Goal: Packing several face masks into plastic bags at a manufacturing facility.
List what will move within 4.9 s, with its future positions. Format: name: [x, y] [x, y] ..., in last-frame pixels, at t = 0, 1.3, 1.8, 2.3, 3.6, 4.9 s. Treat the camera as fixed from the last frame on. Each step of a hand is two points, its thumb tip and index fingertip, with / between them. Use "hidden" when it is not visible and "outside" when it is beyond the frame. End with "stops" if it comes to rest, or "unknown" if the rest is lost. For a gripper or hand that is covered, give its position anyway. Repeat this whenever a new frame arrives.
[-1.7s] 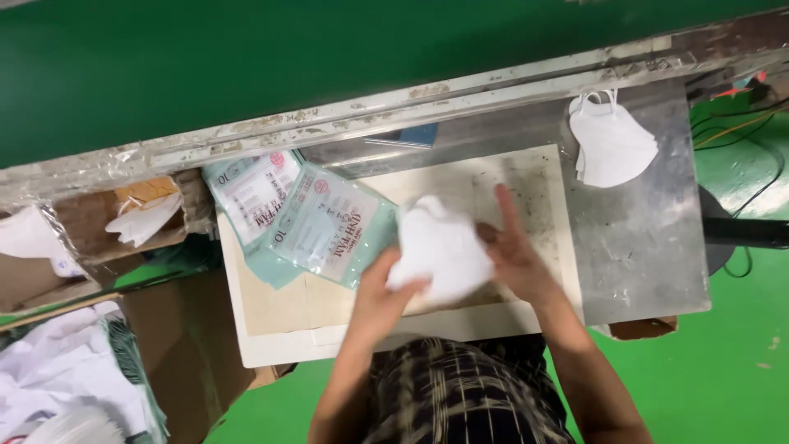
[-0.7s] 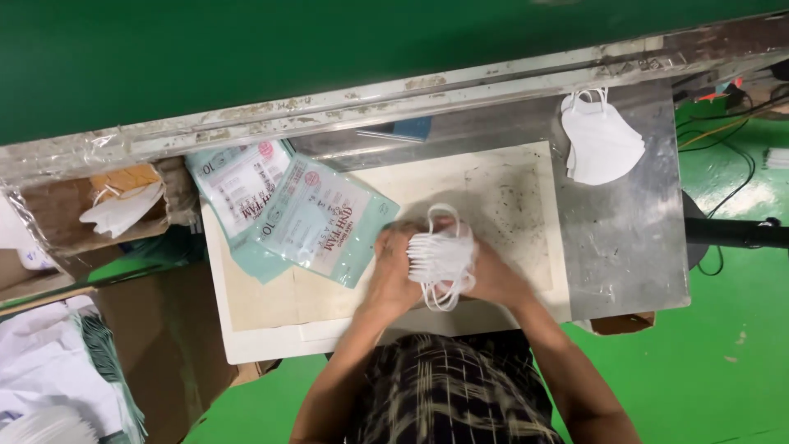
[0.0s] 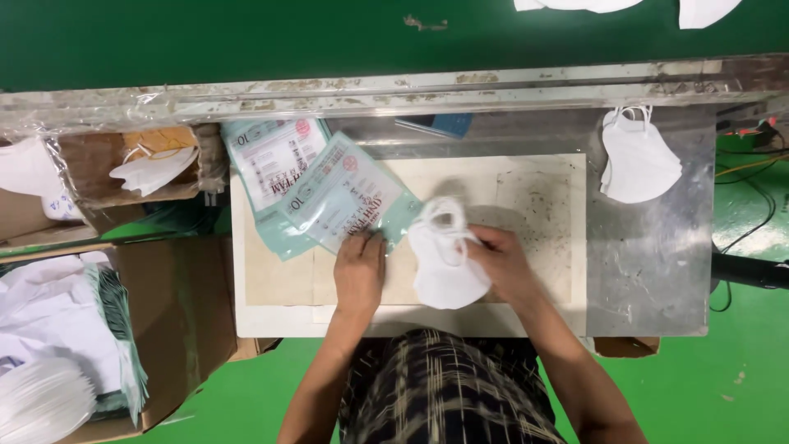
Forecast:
stack of white face masks: [446, 261] [478, 269] [430, 232] [434, 254] [428, 283] hidden
teal printed plastic bag: [349, 197] [450, 202] [344, 244] [412, 257] [409, 296] hidden
left hand: [380, 244]/[377, 233] [423, 275]/[404, 253] [414, 262]/[401, 232] [421, 298]/[409, 251] [416, 274]/[418, 261] [397, 42]/[403, 30]
right hand: [462, 243]/[457, 227] [495, 252]/[492, 241] [457, 257]/[454, 234] [462, 262]/[462, 255] [456, 263]/[458, 258] [506, 205]/[507, 198]

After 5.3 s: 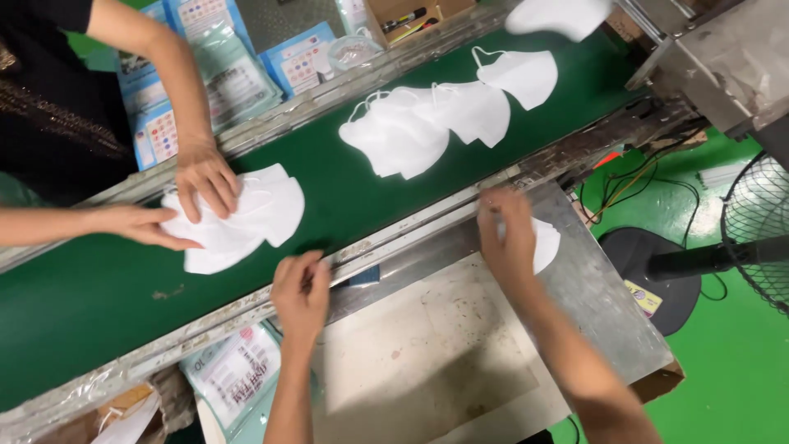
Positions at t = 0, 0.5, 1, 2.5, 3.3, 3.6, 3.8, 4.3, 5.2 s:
stack of white face masks: [417, 126] [415, 127] [371, 202] [350, 394] [391, 392] [374, 394] [380, 404] [373, 398] [326, 426]
teal printed plastic bag: [237, 376] [237, 376] [237, 376] [237, 376] [237, 376] [237, 376] [237, 376] [237, 376] [244, 400]
left hand: [317, 263]/[315, 257] [350, 142]/[312, 145] [343, 235]/[335, 201] [365, 425]/[353, 402] [356, 421]/[343, 402] [374, 419]/[341, 388] [392, 423]/[355, 391] [380, 412]/[358, 398] outside
right hand: [483, 208]/[483, 201] [473, 126]/[475, 123] [402, 203]/[401, 128] [448, 349]/[427, 320] [399, 390]/[382, 349] [380, 394]/[373, 323] [388, 432]/[368, 349] [393, 389]/[384, 382] [331, 397]/[325, 395]

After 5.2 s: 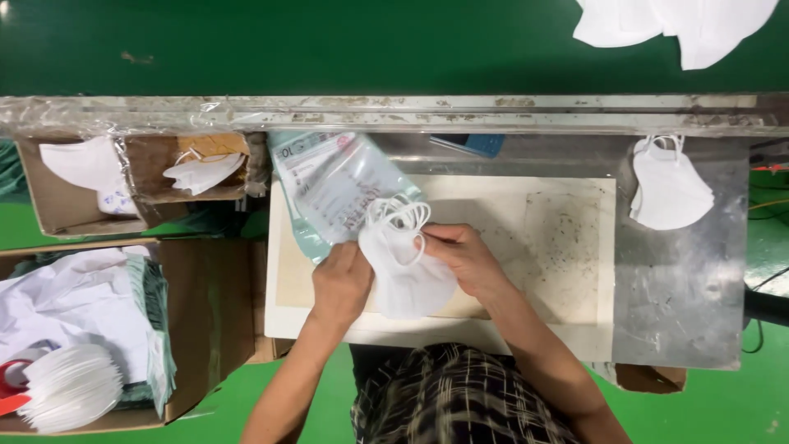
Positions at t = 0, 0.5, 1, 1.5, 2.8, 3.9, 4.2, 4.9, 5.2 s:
stack of white face masks: [407, 261] [440, 265] [445, 267] [439, 241] [442, 267] [462, 299] [466, 313] [217, 162] hidden
teal printed plastic bag: [345, 195] [394, 209] [418, 201] [345, 246] [442, 262] [462, 296] [466, 308] [211, 159] hidden
left hand: [364, 263]/[365, 257] [390, 254]/[382, 256] [428, 279]/[425, 259] [414, 266]/[400, 235] [414, 262]/[407, 242] [449, 281]/[449, 272] [441, 288]/[459, 274] [270, 214]/[281, 219] [200, 179]/[220, 162]
right hand: [421, 240]/[411, 232] [453, 258]/[452, 246] [469, 249]/[464, 242] [473, 274]/[469, 233] [490, 273]/[485, 260] [484, 281]/[492, 279] [485, 283]/[488, 284] [523, 258]/[517, 245] [662, 180]/[658, 163]

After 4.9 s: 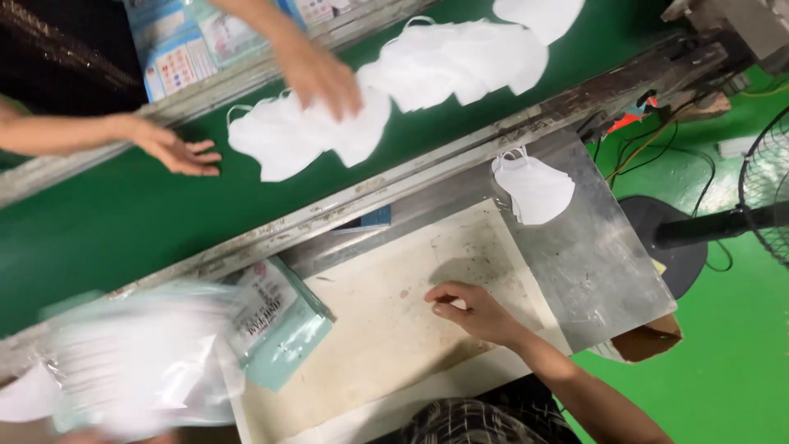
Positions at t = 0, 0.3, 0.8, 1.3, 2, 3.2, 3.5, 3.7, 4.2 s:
stack of white face masks: [454, 62] [454, 62] [455, 57] [403, 198] [334, 297] stops
single white face mask: hidden hidden hidden hidden [374, 329] [351, 333] [366, 343] [350, 339] [375, 334]
left hand: [216, 380]/[230, 379] [124, 385]/[139, 360] [382, 83]/[327, 80] [378, 216]/[360, 180] [364, 351]/[336, 331] [344, 372]/[332, 356] [381, 375]/[372, 363] [189, 436]/[204, 437] outside
right hand: [437, 309]/[430, 300] [491, 201]/[482, 190] [499, 86]/[512, 56] [430, 216]/[446, 173] [392, 337]/[395, 329] [402, 331]/[387, 328] [391, 344]/[382, 345] [446, 281]/[446, 273] [496, 225]/[505, 206]

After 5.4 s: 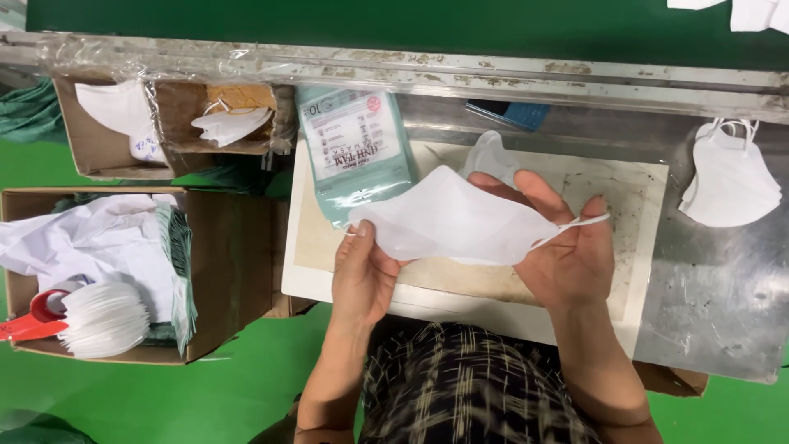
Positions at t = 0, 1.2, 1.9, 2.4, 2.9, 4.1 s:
stack of white face masks: [492, 160] [492, 160] [488, 197] [490, 200] [498, 230] [528, 238]
single white face mask: [454, 222] [482, 214] [512, 258] [565, 233] [549, 188] hidden
left hand: [364, 223]/[385, 204] [426, 245]/[401, 190] [472, 244]/[450, 221] [473, 197]/[450, 158] [485, 246]/[485, 220] [491, 258]/[504, 218]
right hand: [602, 196]/[520, 180] [481, 247]/[476, 222] [523, 264]/[532, 230] [571, 258]/[571, 247] [570, 221]/[563, 224] [508, 314]/[562, 222]

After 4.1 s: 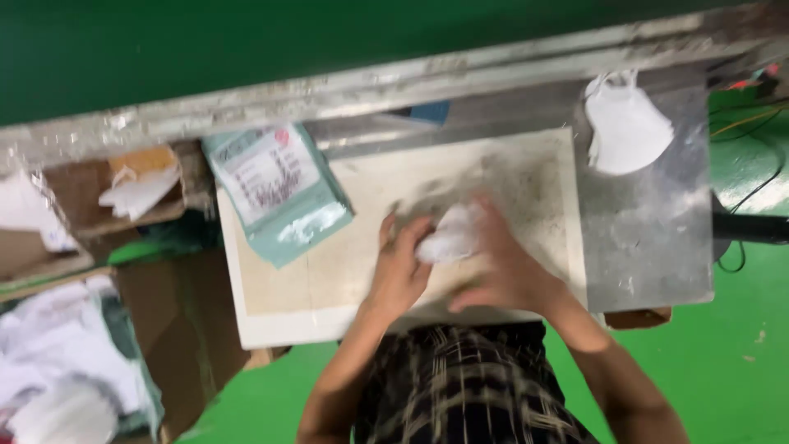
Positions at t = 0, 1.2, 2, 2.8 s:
stack of white face masks: [451, 234] [387, 238] [418, 244] [398, 242]
left hand: [431, 258]/[431, 218] [378, 364]/[385, 342] [417, 257]/[401, 230] [274, 238]/[268, 227]
right hand: [459, 310]/[476, 212] [523, 216]/[498, 177] [409, 275]/[439, 180] [412, 226]/[405, 210]

